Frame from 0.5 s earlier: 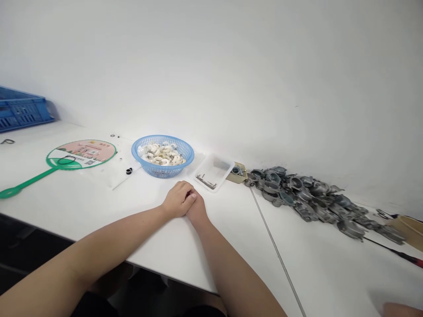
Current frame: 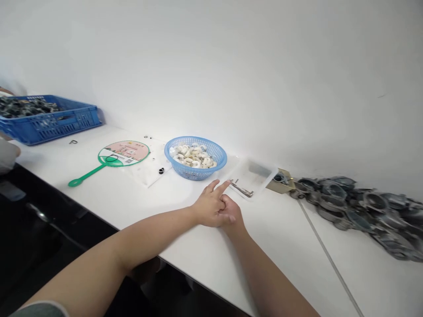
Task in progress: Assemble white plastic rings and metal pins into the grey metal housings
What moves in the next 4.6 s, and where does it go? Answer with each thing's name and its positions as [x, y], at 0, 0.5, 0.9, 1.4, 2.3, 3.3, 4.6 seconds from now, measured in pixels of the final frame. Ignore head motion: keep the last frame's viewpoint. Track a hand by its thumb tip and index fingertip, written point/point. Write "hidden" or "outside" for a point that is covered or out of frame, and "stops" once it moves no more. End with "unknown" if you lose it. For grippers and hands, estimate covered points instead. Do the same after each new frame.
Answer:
grey metal housing: hidden hidden hidden hidden hidden [127, 152] [140, 156]
left hand: [235, 222]/[224, 214] [235, 215]/[228, 188] [170, 166]/[166, 161] [168, 174]/[163, 169] [172, 174]/[164, 168] [217, 227]/[213, 213] [149, 159]/[136, 148]

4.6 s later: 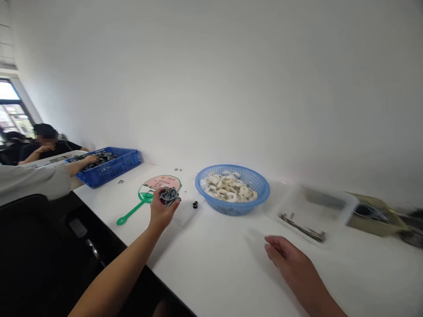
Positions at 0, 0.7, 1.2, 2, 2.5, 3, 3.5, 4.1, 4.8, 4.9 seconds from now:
grey metal housing: [169, 195] [279, 252] [272, 251] [267, 252] [266, 251] [270, 250] [275, 251] [272, 253] [268, 251] [267, 250]
left hand: [177, 197]/[165, 187] [289, 274]/[262, 226] [278, 277]/[262, 229] [263, 267]/[263, 226] [239, 228]/[237, 207] [223, 190]/[226, 182] [237, 183]/[234, 179] [231, 173]/[230, 169] [257, 238]/[253, 227] [256, 239]/[253, 231]
right hand: [265, 238]/[264, 237] [296, 244]/[276, 234] [276, 270]/[270, 239] [260, 261]/[266, 235] [260, 260]/[267, 235] [265, 258]/[269, 236] [271, 258]/[273, 236] [267, 261]/[271, 237] [257, 259]/[264, 235] [258, 259]/[265, 236]

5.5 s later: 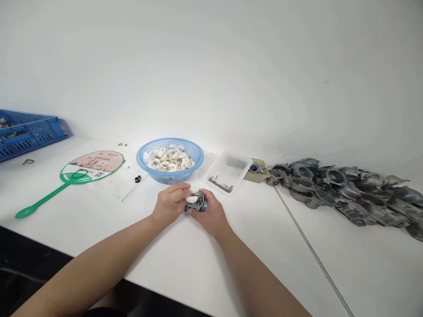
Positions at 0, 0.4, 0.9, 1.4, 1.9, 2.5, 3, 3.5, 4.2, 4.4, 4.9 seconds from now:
left hand: [186, 194]/[192, 195] [185, 194]/[193, 195] [187, 199]/[196, 195] [194, 204]/[196, 196] [196, 209]/[199, 194] [197, 204]/[200, 190] [198, 205]/[202, 192] [198, 205]/[199, 189] stops
right hand: [191, 209]/[198, 192] [190, 209]/[198, 190] [190, 208]/[198, 191] [191, 210]/[197, 191] [190, 214]/[191, 194] [191, 212]/[190, 192] [196, 212]/[194, 189] [228, 185]/[232, 181] [220, 181]/[215, 181] stops

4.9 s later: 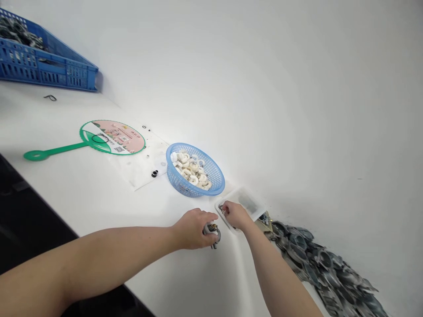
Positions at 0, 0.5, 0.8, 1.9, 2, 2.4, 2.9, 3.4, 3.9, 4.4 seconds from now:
right hand: [229, 214]/[223, 211] [235, 209]/[228, 206] [238, 211]/[233, 211] [222, 239]/[221, 239] [222, 239]/[221, 239] [222, 238]/[220, 239] [221, 240]/[219, 242] [220, 238]/[219, 239] [217, 240]/[217, 239] [217, 241]/[217, 241]

